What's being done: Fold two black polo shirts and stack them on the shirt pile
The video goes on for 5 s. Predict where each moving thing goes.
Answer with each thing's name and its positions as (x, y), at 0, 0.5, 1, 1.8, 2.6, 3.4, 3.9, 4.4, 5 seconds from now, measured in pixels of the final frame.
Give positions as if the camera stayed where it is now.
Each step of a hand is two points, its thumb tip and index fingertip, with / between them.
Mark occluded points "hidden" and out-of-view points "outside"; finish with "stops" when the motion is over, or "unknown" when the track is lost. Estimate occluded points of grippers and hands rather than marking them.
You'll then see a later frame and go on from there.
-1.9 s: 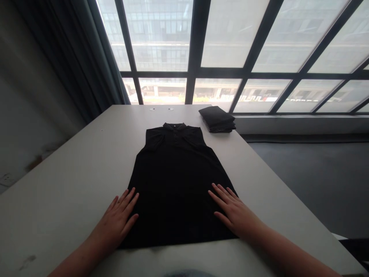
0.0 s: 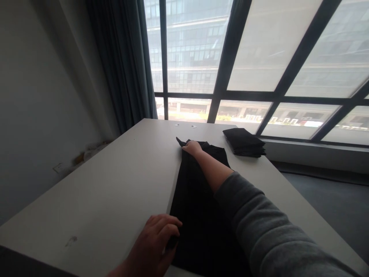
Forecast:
black polo shirt: (201, 204) (207, 204) (205, 201) (205, 199) (205, 199) (205, 199) (207, 193) (199, 192) (198, 194)
left hand: (171, 239)/(177, 241) (185, 240)/(192, 217) (182, 256)/(178, 247) (187, 186)/(188, 178) (205, 240)/(210, 214) (273, 261)/(288, 263) (282, 266)/(280, 261) (228, 239)/(229, 241) (201, 256)/(204, 253)
right hand: (184, 148)/(186, 149) (189, 158)/(191, 153) (183, 150)/(184, 147) (181, 153)/(183, 151) (183, 156)/(183, 152) (220, 156)/(221, 154) (219, 153)/(219, 151) (205, 146)/(206, 143) (197, 148)/(201, 144)

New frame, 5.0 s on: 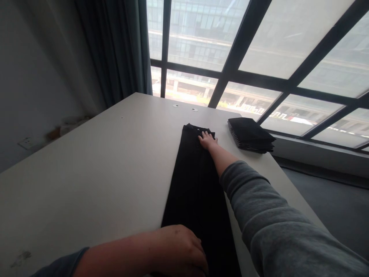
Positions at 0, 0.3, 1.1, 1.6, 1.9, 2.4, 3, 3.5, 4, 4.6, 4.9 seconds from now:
black polo shirt: (197, 191) (197, 190) (201, 200) (203, 205) (207, 213) (216, 216) (204, 196) (204, 193) (205, 220) (194, 213) (200, 211)
left hand: outside (202, 272)/(205, 271) (161, 232)/(172, 228) (168, 249)/(185, 253) (171, 271)/(182, 273) (180, 259)/(180, 249) (179, 200)/(181, 194) (203, 239)/(209, 211) (192, 198)/(194, 186) (193, 145)/(185, 137) (198, 143)/(194, 135)
right hand: (199, 136)/(203, 132) (200, 134)/(202, 131) (239, 264)/(226, 243) (239, 259)/(222, 251) outside (263, 264)/(253, 263) (234, 219)/(233, 215) (208, 235)/(207, 207) (229, 216)/(224, 196) (218, 153)/(216, 148) (225, 152)/(224, 146)

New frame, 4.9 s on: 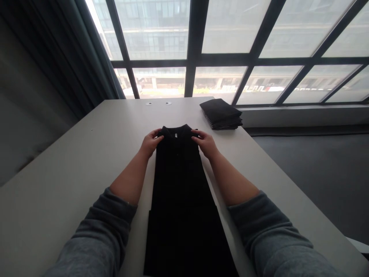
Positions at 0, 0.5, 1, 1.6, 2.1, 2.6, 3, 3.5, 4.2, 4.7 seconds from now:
black polo shirt: (181, 199) (183, 213) (184, 216) (184, 216) (183, 212) (183, 210) (182, 210) (183, 222) (184, 227) (190, 236)
left hand: (165, 136)/(162, 129) (158, 167)/(160, 166) (153, 171)/(158, 170) (152, 180)/(158, 181) (169, 159)/(169, 152) (169, 163)/(166, 154) (162, 161)/(158, 157) outside/(164, 270) (143, 274)/(163, 274) (143, 260)/(150, 249)
right hand: (192, 138)/(191, 132) (203, 162)/(196, 156) (207, 171)/(201, 171) (210, 176)/(202, 176) (188, 163)/(190, 153) (188, 165)/(195, 153) (192, 164)/(198, 155) outside/(207, 255) (226, 263)/(211, 257) (241, 252)/(232, 242)

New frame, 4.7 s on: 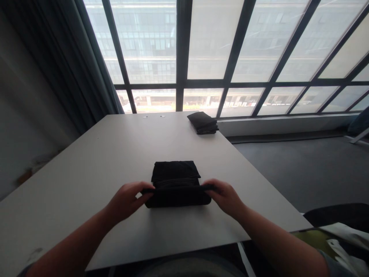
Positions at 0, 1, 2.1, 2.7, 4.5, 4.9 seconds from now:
black polo shirt: (176, 185) (174, 180) (179, 180) (177, 180) (201, 116) (203, 116)
left hand: (149, 193)/(153, 192) (175, 168)/(174, 161) (176, 164)/(173, 163) (170, 162)/(168, 162) (153, 167)/(155, 164) (154, 168)/(157, 166)
right hand: (205, 190)/(201, 188) (177, 172)/(177, 162) (187, 163)/(188, 161) (188, 166)/(186, 152) (205, 121)/(210, 117) (202, 140)/(204, 134)

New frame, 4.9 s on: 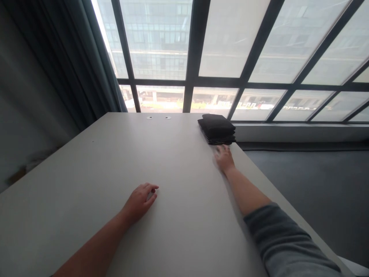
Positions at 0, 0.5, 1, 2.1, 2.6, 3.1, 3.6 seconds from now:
left hand: (154, 193)/(158, 190) (157, 196)/(159, 185) (160, 200)/(162, 185) (165, 238)/(167, 210) (164, 239)/(166, 210) unknown
right hand: (216, 154)/(218, 146) (191, 196)/(188, 181) (191, 202)/(188, 186) (188, 240)/(179, 211) (188, 240)/(179, 211) unknown

